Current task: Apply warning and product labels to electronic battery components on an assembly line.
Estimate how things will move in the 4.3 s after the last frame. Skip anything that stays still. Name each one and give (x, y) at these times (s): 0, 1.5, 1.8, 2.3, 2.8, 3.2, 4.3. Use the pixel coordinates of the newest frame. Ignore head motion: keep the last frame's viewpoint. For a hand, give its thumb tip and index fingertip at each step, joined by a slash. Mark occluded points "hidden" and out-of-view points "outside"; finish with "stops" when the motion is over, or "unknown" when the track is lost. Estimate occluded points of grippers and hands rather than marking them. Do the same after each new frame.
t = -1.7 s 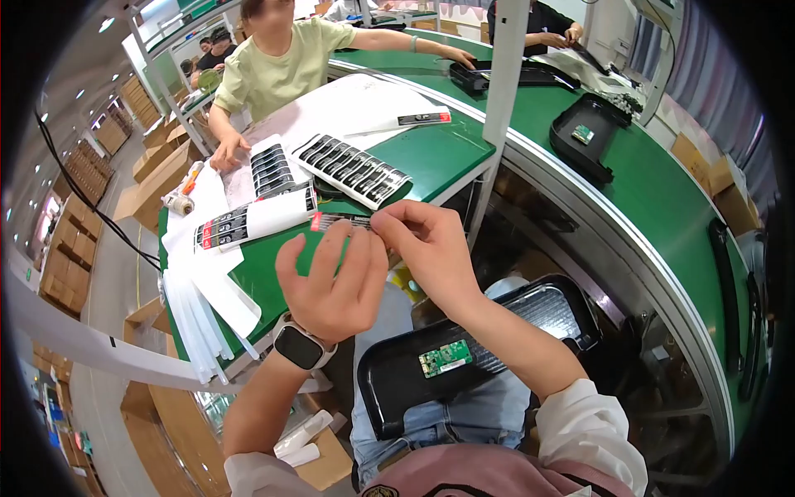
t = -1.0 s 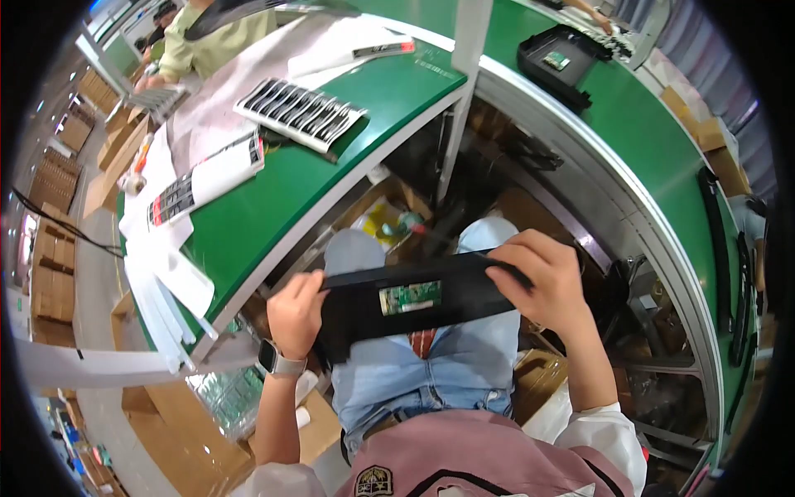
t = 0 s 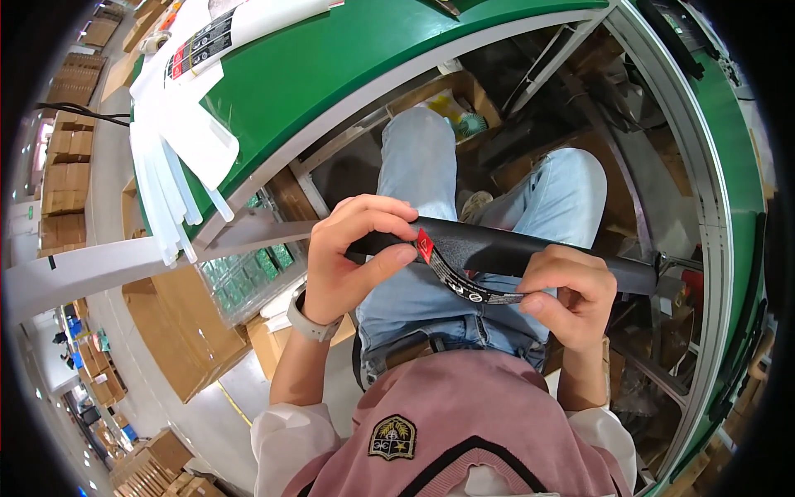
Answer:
black plastic housing with circuit board: (497, 252) (479, 253) (492, 256) (495, 258) (502, 251) (510, 245) (705, 69)
black plastic housing with circuit board: (671, 31) (671, 31) (671, 31) (671, 31) (671, 31) (671, 31) (759, 241)
black and red warning label: (462, 282) (437, 262) (437, 263) (434, 261) (430, 249) (429, 206) hidden
left hand: (412, 258)/(408, 230) (388, 245)/(363, 256) (389, 247)/(347, 258) (386, 245)/(344, 256) (369, 229)/(335, 241) (331, 181)/(321, 185) (448, 194)/(445, 200)
right hand: (517, 308)/(523, 289) (499, 262)/(515, 272) (495, 266)/(513, 275) (494, 260)/(518, 272) (550, 285)/(524, 251) (637, 302)/(643, 283) (726, 305)/(733, 306)

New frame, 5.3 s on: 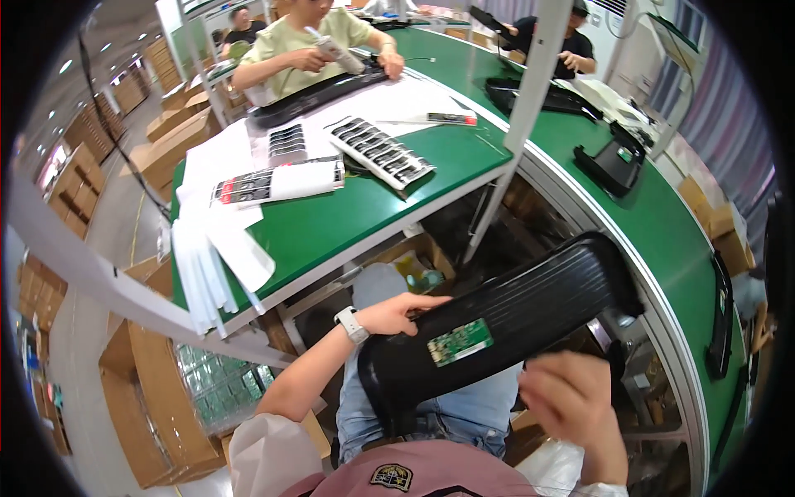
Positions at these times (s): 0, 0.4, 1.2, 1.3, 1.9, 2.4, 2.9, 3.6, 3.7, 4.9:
black plastic housing with circuit board: (497, 326) (434, 341) (428, 335) (428, 335) (428, 335) (428, 335) (428, 335) (449, 338) (451, 339) (443, 350)
black and red warning label: hidden hidden hidden hidden (263, 182) (266, 180) (264, 167) (414, 256) (420, 257) (413, 349)
left hand: (415, 334)/(450, 299) (383, 341)/(394, 314) (276, 200)/(272, 188) (277, 201)/(273, 192) (278, 204)/(277, 203) (227, 188)/(229, 190) (236, 195)/(232, 184) (369, 329)/(359, 314) (370, 334)/(362, 322) (373, 356)/(365, 357)
right hand: (527, 389)/(525, 378) (342, 195)/(336, 175) (285, 193)/(278, 185) (284, 195)/(277, 187) (293, 201)/(283, 191) (314, 202)/(303, 190) (305, 195)/(305, 187) (441, 265)/(448, 258) (451, 270)/(458, 263) (459, 350)/(465, 344)

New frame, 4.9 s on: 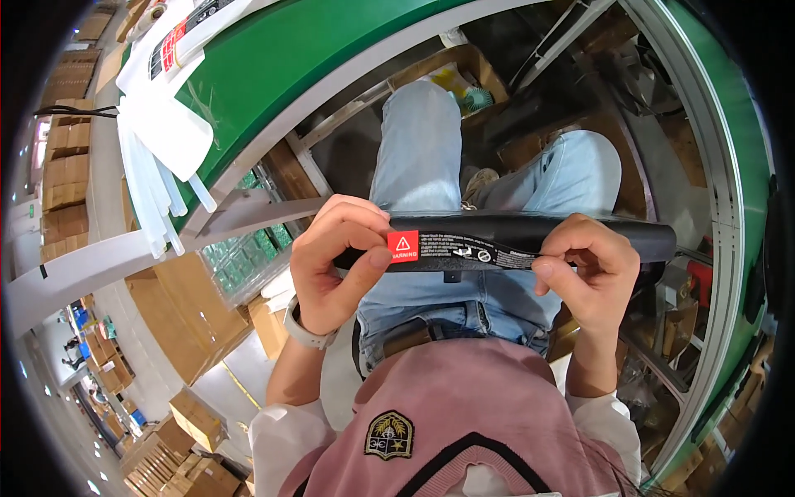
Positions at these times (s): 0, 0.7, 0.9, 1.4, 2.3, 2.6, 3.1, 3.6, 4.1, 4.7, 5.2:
black plastic housing with circuit board: (503, 240) (500, 243) (499, 241) (498, 242) (489, 243) (503, 244) (500, 241) (519, 224) (761, 195) hidden hidden
black and red warning label: (460, 250) (446, 272) (445, 268) (447, 269) (444, 265) (441, 266) (439, 263) (424, 240) hidden hidden hidden
left hand: (393, 255)/(381, 257) (385, 259)/(365, 259) (385, 253)/(367, 252) (384, 258)/(365, 255) (377, 253)/(339, 247) (381, 254)/(339, 239) (381, 249)/(339, 237) (353, 216)/(324, 211) (367, 161)/(363, 174) (406, 192)/(406, 197) (425, 180)/(421, 185)
right hand: (534, 264)/(544, 255) (519, 259)/(531, 263) (513, 261)/(530, 266) (513, 261)/(532, 268) (512, 257)/(531, 265) (506, 260)/(525, 265) (525, 260)/(549, 240) (632, 250)/(636, 221) (740, 288)/(748, 283) unknown

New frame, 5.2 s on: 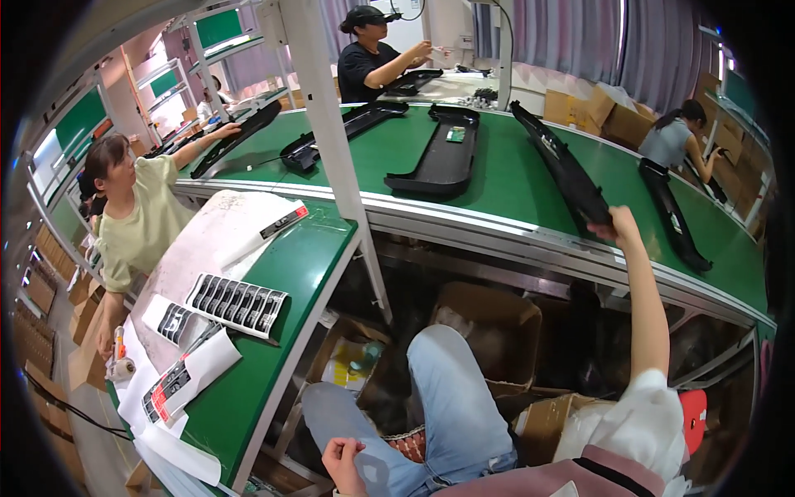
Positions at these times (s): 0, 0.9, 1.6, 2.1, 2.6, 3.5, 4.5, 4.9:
black plastic housing with circuit board: (562, 168) (432, 434) (407, 454) (407, 454) (407, 454) (407, 454) (426, 481) (422, 476)
black and red warning label: hidden hidden hidden hidden (197, 347) (271, 376) (388, 487) (389, 492)
white backing sheet of warning labels: (193, 375) (193, 375) (195, 374) (197, 371) (199, 371) (189, 413) stops
left hand: (351, 440)/(352, 444) outside (204, 375)/(194, 365) (191, 368)/(190, 369) (184, 371)/(184, 375) (345, 429)/(322, 421) outside/(352, 496) outside
right hand: (607, 211)/(597, 215) (473, 345)/(468, 337) (210, 364)/(196, 355) (212, 366)/(197, 357) (215, 367)/(198, 357) (300, 366)/(300, 364) (425, 463)/(422, 461) (425, 476)/(422, 471)

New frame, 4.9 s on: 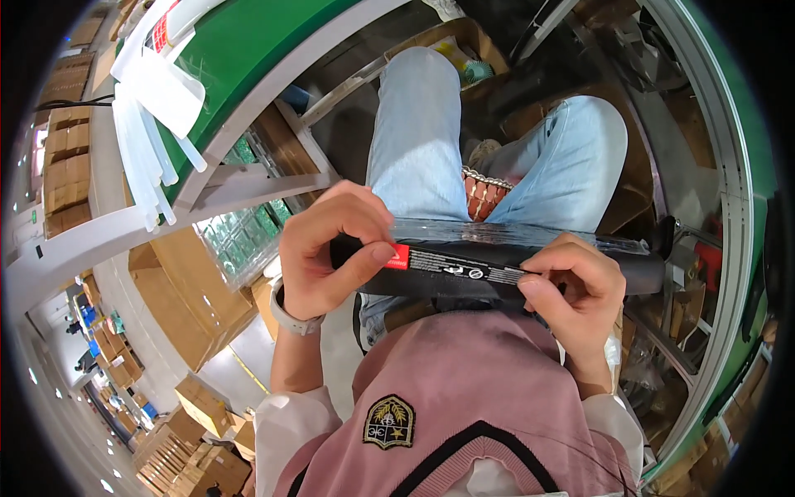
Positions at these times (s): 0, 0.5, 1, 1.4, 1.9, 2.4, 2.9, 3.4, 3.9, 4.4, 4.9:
black plastic housing with circuit board: (491, 261) (488, 248) (478, 244) (486, 249) (487, 249) (513, 227) hidden hidden hidden hidden hidden
black plastic housing with circuit board: hidden hidden hidden hidden hidden hidden hidden hidden hidden (618, 143) (472, 187)
black and red warning label: (456, 267) (436, 262) (437, 259) (432, 261) (440, 260) (425, 224) hidden hidden hidden hidden hidden
white backing sheet of warning labels: (180, 17) (180, 17) (180, 17) (180, 17) (180, 17) (180, 17) (180, 17) (180, 17) (180, 17) (180, 17) outside
left hand: (388, 249)/(375, 250) (371, 254)/(351, 247) (371, 249)/(343, 245) (374, 256)/(337, 232) (373, 252)/(333, 235) (362, 211)/(330, 204) (375, 150)/(371, 159) (381, 174)/(383, 181) (655, 190)/(648, 152) (467, 150)/(515, 87) (387, 180)/(385, 158)
right hand: (519, 278)/(524, 269) (501, 255)/(514, 259) (500, 254)/(515, 257) (500, 258)/(517, 260) (521, 250)/(543, 235) (624, 248)/(625, 216) (750, 255)/(756, 242) unknown

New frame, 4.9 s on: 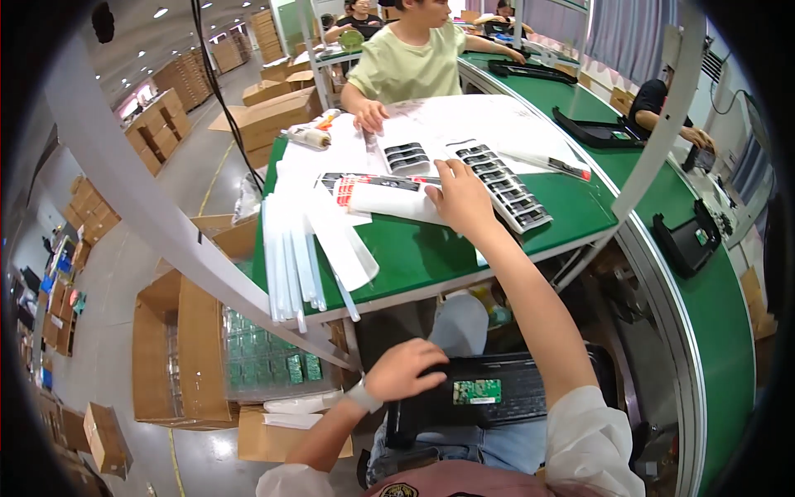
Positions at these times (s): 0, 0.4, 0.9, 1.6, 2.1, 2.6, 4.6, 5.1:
black plastic housing with circuit board: (491, 391) (488, 391) (488, 391) (488, 391) (488, 391) (488, 391) (513, 392) (510, 387)
black and red warning label: hidden (410, 164) (475, 237) (422, 268) (243, 297) (401, 283) (538, 342) (482, 377)
white backing sheet of warning labels: (395, 199) (414, 182) (473, 245) (427, 273) (370, 224) (357, 221) stops
left hand: (442, 376)/(444, 363) (441, 324)/(444, 310) (450, 285)/(446, 265) (389, 318)/(387, 307) (213, 345)/(214, 341) (404, 324)/(390, 325) (434, 364)/(452, 348) (441, 369)/(435, 369)
right hand: (433, 196)/(440, 174) (449, 179)/(454, 169) (456, 284)/(455, 271) (411, 318)/(402, 306) (371, 208)/(375, 189) (410, 326)/(414, 312) (574, 367)/(579, 358) (523, 388)/(525, 383)

